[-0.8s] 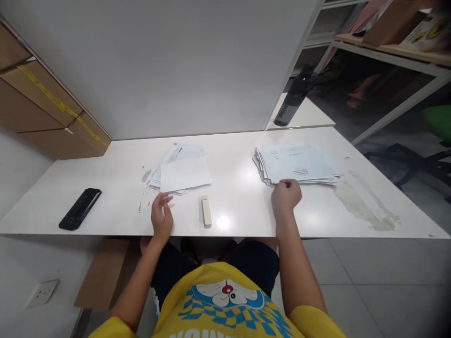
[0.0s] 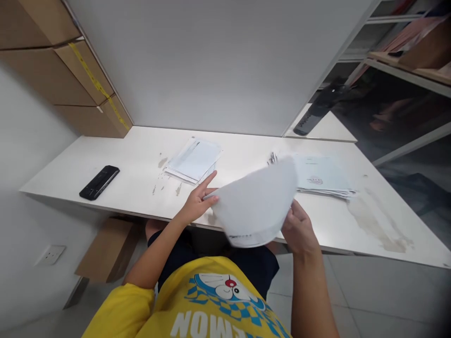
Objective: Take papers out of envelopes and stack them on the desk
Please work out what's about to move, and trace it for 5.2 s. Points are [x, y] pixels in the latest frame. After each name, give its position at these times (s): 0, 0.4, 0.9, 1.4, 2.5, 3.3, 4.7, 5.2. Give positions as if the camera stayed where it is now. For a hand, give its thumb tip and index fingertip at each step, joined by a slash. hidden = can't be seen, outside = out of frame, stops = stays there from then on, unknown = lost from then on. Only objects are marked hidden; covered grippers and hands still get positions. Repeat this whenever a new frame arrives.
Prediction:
pale blue sheets with logo: [255, 203] [260, 217] [271, 229] [270, 221] [309, 228] [266, 235] hidden hidden
left hand: [217, 193]/[214, 170] [196, 175]/[198, 168] [214, 196]/[222, 191] [234, 238]/[256, 240] [249, 214]/[248, 208] [226, 201]/[230, 197] [221, 193]/[228, 197] [221, 196]/[230, 197]
right hand: [283, 209]/[280, 192] [289, 227]/[298, 223] [304, 246]/[305, 244] [300, 234]/[298, 235] [319, 234]/[323, 229] [287, 223]/[284, 224] unknown

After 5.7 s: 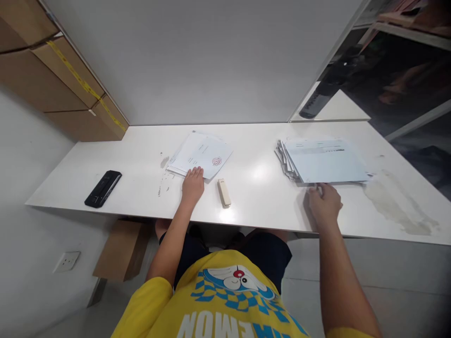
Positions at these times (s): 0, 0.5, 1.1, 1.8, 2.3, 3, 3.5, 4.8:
pale blue sheets with red stamp: [203, 155] [217, 165] [264, 203] [238, 204] [268, 220] [261, 221] [263, 216] [262, 218]
left hand: [201, 178]/[204, 170] [204, 183]/[211, 178] [219, 218]/[214, 196] [208, 207]/[207, 203] [227, 223]/[226, 215] [226, 216]/[226, 203] [224, 211]/[232, 202] [224, 214]/[229, 203]
right hand: [311, 188]/[310, 182] [307, 198]/[305, 192] [282, 216]/[283, 201] [276, 214]/[273, 203] [289, 223]/[286, 220] [294, 231]/[289, 224] [296, 226]/[289, 219] [301, 229]/[294, 221]

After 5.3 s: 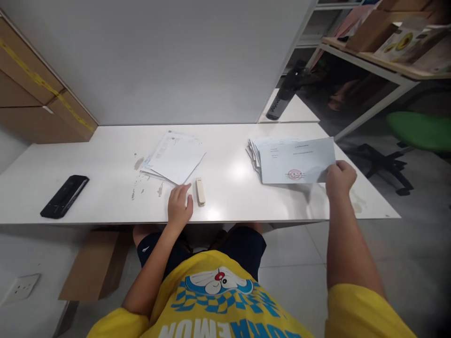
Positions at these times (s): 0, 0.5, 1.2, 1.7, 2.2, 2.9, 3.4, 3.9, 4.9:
pale blue sheets with red stamp: [261, 185] [286, 156] stops
printed sheets with QR code: [178, 159] [175, 160] [135, 242] [153, 245] [153, 230] [147, 230] [148, 220] [160, 211] [231, 211]
left hand: [191, 194]/[192, 182] [186, 185]/[186, 176] [113, 259]/[118, 251] [136, 255]/[137, 251] [138, 250]/[142, 237] [135, 251]/[131, 242] [133, 226]/[123, 220] unknown

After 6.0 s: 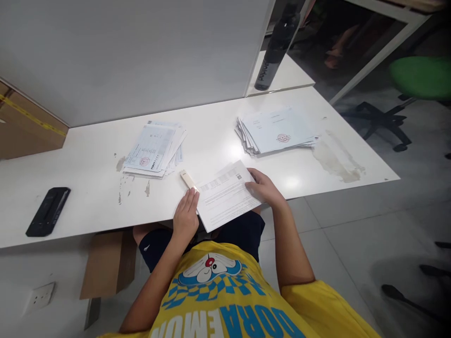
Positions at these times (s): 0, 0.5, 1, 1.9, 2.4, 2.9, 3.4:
cream stapler: [189, 181] [182, 188] [166, 196] stops
printed sheets with QR code: [227, 195] [254, 164] [276, 139] [273, 129] stops
blue forms with table and red stamp: [151, 147] [151, 147] [149, 154] [216, 185] [237, 186] [229, 183] [215, 202]
left hand: [190, 209]/[199, 192] [189, 210]/[192, 192] [162, 175]/[159, 166] [204, 219]/[215, 219] [174, 186]/[163, 173] [192, 196]/[198, 193] [181, 206]/[181, 200]

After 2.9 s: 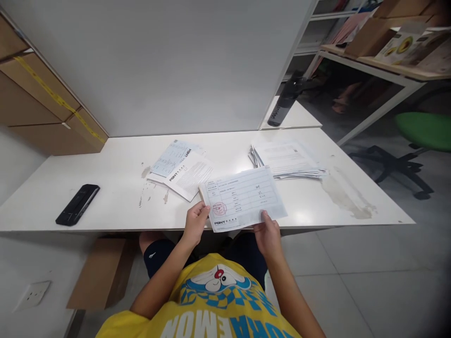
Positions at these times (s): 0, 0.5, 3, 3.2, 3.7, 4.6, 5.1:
cream stapler: [202, 191] [202, 191] [207, 196] [206, 200] stops
blue forms with table and red stamp: [245, 199] [230, 215] [288, 158] stops
white PONY text sheets: [188, 176] [188, 176] [188, 176] [190, 177] [189, 171] [169, 164] [152, 172]
left hand: [211, 204]/[215, 204] [200, 212]/[200, 207] [208, 210]/[210, 196] [183, 193]/[167, 181] [173, 174]/[167, 172] [146, 169]/[146, 170] [134, 185]/[125, 182]
right hand: [263, 211]/[262, 200] [253, 211]/[252, 207] [286, 160]/[306, 163] [289, 166]/[305, 169] [268, 172]/[275, 162] [266, 172]/[272, 163] [266, 172]/[270, 164]

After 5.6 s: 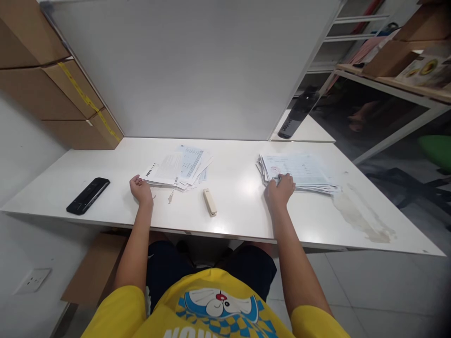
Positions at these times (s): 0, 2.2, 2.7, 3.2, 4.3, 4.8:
white PONY text sheets: [163, 169] [168, 154] [193, 186] [208, 207] [228, 244] [233, 239]
left hand: [142, 183]/[138, 176] [154, 162]/[152, 169] [170, 196]/[158, 178] [181, 212]/[180, 207] [197, 242]/[200, 235] [204, 242]/[207, 241]
right hand: [272, 182]/[277, 175] [272, 181]/[277, 173] [212, 183]/[216, 171] [227, 202]/[228, 196] [255, 242]/[252, 234] [260, 230]/[254, 223]

